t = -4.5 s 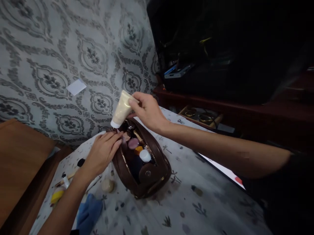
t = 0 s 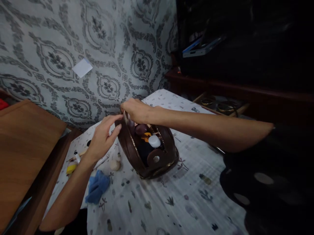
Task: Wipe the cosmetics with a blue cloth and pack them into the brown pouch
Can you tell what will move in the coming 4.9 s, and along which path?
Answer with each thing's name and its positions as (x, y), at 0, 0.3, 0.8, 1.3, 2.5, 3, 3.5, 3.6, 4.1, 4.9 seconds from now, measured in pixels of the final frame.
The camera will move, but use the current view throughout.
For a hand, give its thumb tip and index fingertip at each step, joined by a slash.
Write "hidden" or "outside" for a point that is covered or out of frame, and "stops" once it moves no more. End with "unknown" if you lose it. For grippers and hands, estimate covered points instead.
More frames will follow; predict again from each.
small jar with yellow lid: (72, 168) (72, 168) (72, 168) (72, 168) hidden (73, 165) (76, 164) (77, 164) (85, 163) (106, 163)
left hand: (120, 126)/(123, 118) (114, 153)/(119, 148) (108, 183)/(105, 167) (95, 176)/(97, 168) unknown

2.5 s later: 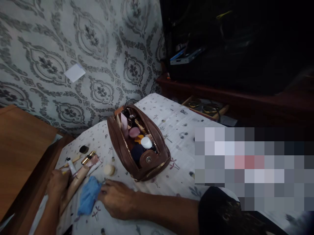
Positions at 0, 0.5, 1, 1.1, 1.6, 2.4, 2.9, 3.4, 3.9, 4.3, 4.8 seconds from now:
blue cloth: (89, 195) (89, 195) (89, 195) (89, 195) (89, 195) (89, 195) (89, 195) (96, 192) (93, 193) (101, 186) (96, 186)
small jar with yellow lid: hidden (64, 173) (68, 171) (69, 171) (77, 169) (100, 168) (97, 175) (105, 187) (104, 191) (105, 192) (104, 200)
right hand: (104, 203)/(103, 202) (103, 197)/(101, 203) (102, 198)/(99, 204) (102, 199)/(99, 205) (102, 198)/(99, 203) (107, 188)/(101, 187) (106, 189)/(101, 184) (107, 194)/(104, 183) (108, 197)/(103, 186) (109, 198)/(104, 190) (107, 207)/(101, 194)

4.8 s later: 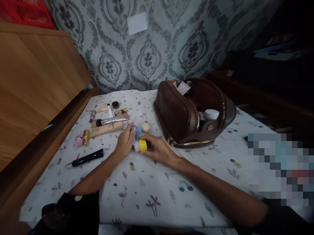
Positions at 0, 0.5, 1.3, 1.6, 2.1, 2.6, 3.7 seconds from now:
blue cloth: (137, 133) (144, 142) (141, 138) (134, 137) (133, 139) (134, 145) (145, 139)
small jar with yellow lid: (141, 145) (147, 143) (144, 141) (145, 138) (144, 143) stops
left hand: (135, 128)/(138, 130) (147, 147)/(147, 134) (136, 133)/(139, 139) (138, 132)/(138, 137) (147, 147)/(147, 135) (148, 146)/(145, 138) (149, 144)/(150, 132)
right hand: (142, 152)/(139, 140) (142, 140)/(145, 141) (140, 149)/(142, 137) (142, 144)/(146, 138) (142, 151)/(140, 144) (143, 149)/(143, 143) (146, 146)/(145, 142)

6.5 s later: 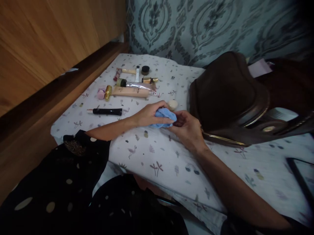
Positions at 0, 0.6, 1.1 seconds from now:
blue cloth: (165, 117) (167, 116) (158, 102)
small jar with yellow lid: hidden (172, 109) (186, 107)
left hand: (173, 122)/(169, 114) (174, 122)/(169, 112) (163, 106)/(170, 95)
right hand: (161, 124)/(169, 116) (166, 124)/(171, 117) (181, 116)/(182, 105)

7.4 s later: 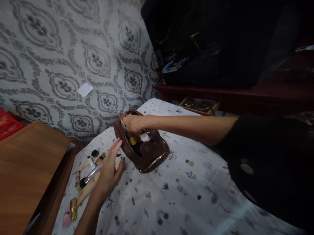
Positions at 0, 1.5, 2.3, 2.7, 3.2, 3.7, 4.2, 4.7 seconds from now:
blue cloth: hidden (108, 188) (108, 188) (108, 188) (108, 188) (108, 188) (108, 188) (114, 185)
pink lip gloss tube: (78, 178) (78, 178) (78, 178) (77, 178) (77, 173) (96, 169) (107, 174) (110, 177)
left hand: (123, 158)/(122, 141) (96, 174)/(94, 169) (82, 177)/(86, 174) (78, 178)/(75, 180) (77, 175)/(77, 175) (95, 175)/(96, 170) (104, 180)/(106, 174) (110, 190)/(106, 173)
right hand: (132, 132)/(130, 132) (121, 177)/(114, 166) (121, 177)/(114, 167) (121, 176)/(115, 166) (122, 176)/(114, 167) (121, 176)/(114, 166) (118, 176)/(112, 167) (114, 179)/(112, 175)

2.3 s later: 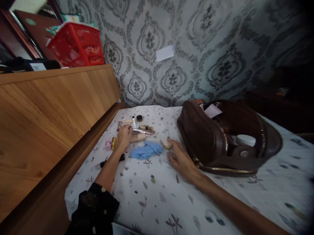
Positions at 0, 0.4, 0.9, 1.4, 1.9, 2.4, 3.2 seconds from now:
blue cloth: (146, 151) (146, 151) (146, 151) (146, 151) (146, 151) (153, 153) (158, 151)
pink lip gloss tube: (119, 125) (119, 125) (123, 122) (147, 130) (155, 141) (160, 146) (170, 149)
left hand: (130, 128)/(132, 128) (120, 126)/(117, 126) (124, 123)/(123, 123) (146, 134)/(146, 131) (152, 144)/(155, 140) (155, 155)/(155, 140) (156, 151)/(162, 149)
right hand: (170, 153)/(166, 140) (170, 152)/(167, 140) (170, 153)/(166, 141) (170, 153)/(166, 140) (168, 150)/(165, 140) (167, 150)/(166, 146) (169, 153)/(167, 149)

